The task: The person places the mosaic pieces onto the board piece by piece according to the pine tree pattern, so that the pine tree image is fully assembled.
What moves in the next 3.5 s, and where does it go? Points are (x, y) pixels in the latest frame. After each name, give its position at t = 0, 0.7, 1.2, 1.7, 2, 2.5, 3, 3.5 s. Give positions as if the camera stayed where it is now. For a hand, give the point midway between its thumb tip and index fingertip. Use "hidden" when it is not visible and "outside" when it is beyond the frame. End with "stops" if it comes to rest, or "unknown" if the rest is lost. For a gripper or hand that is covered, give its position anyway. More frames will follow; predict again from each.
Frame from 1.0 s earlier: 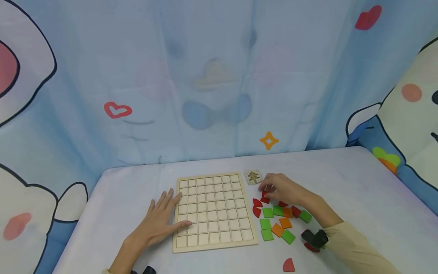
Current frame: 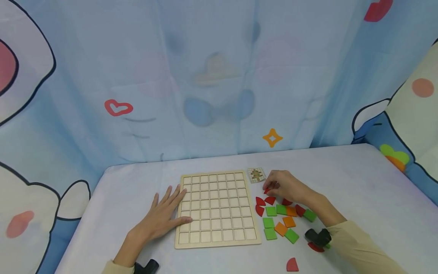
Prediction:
red triangle tile: (267, 190) (263, 187) (224, 177) (213, 180) stops
right hand: (275, 191) (272, 187) (236, 177) (223, 176) (223, 177) (222, 177) (223, 178) (234, 170)

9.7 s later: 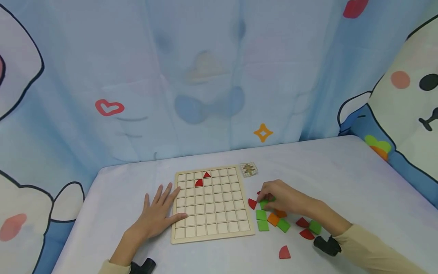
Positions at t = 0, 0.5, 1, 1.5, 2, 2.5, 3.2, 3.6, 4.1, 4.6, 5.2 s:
green square tile: (264, 205) (265, 205) (265, 203) (222, 183) (208, 182) stops
right hand: (269, 205) (272, 204) (273, 199) (231, 181) (217, 179) (217, 178) (217, 178) (217, 180) (224, 182) (253, 202) (259, 204)

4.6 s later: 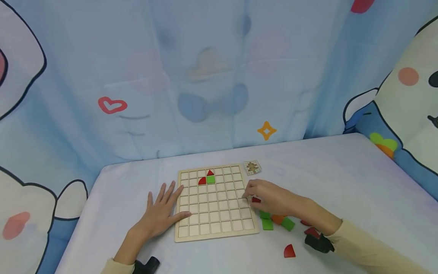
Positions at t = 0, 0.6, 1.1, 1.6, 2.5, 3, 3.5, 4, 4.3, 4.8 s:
red quarter-circle tile: (256, 200) (256, 201) (255, 200) (256, 201) (253, 196) (238, 186) (225, 173) (220, 178) stops
right hand: (257, 201) (263, 202) (263, 201) (264, 202) (262, 196) (247, 188) (235, 175) (229, 174) stops

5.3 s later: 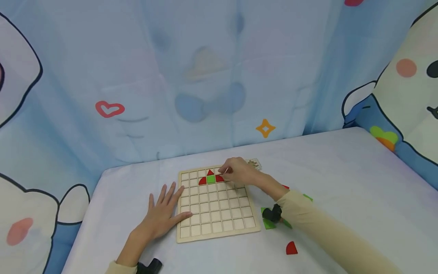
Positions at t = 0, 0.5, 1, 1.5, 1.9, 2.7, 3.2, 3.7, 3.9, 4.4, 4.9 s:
red quarter-circle tile: (266, 190) (266, 190) (267, 190) (265, 190) (247, 185) (194, 190) stops
right hand: (234, 174) (270, 188) (275, 191) (274, 191) (257, 182) (204, 186) (205, 187) (205, 187) (205, 187) (211, 188) (252, 210)

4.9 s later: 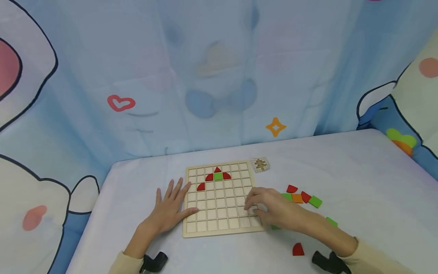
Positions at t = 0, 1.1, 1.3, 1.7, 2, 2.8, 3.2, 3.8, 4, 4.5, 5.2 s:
green square tile: (287, 196) (285, 197) (286, 197) (285, 197) (280, 194) (210, 184) stops
right hand: (259, 210) (291, 197) (292, 197) (292, 198) (285, 193) (221, 182) (220, 183) (219, 183) (219, 183) (228, 184) (285, 215)

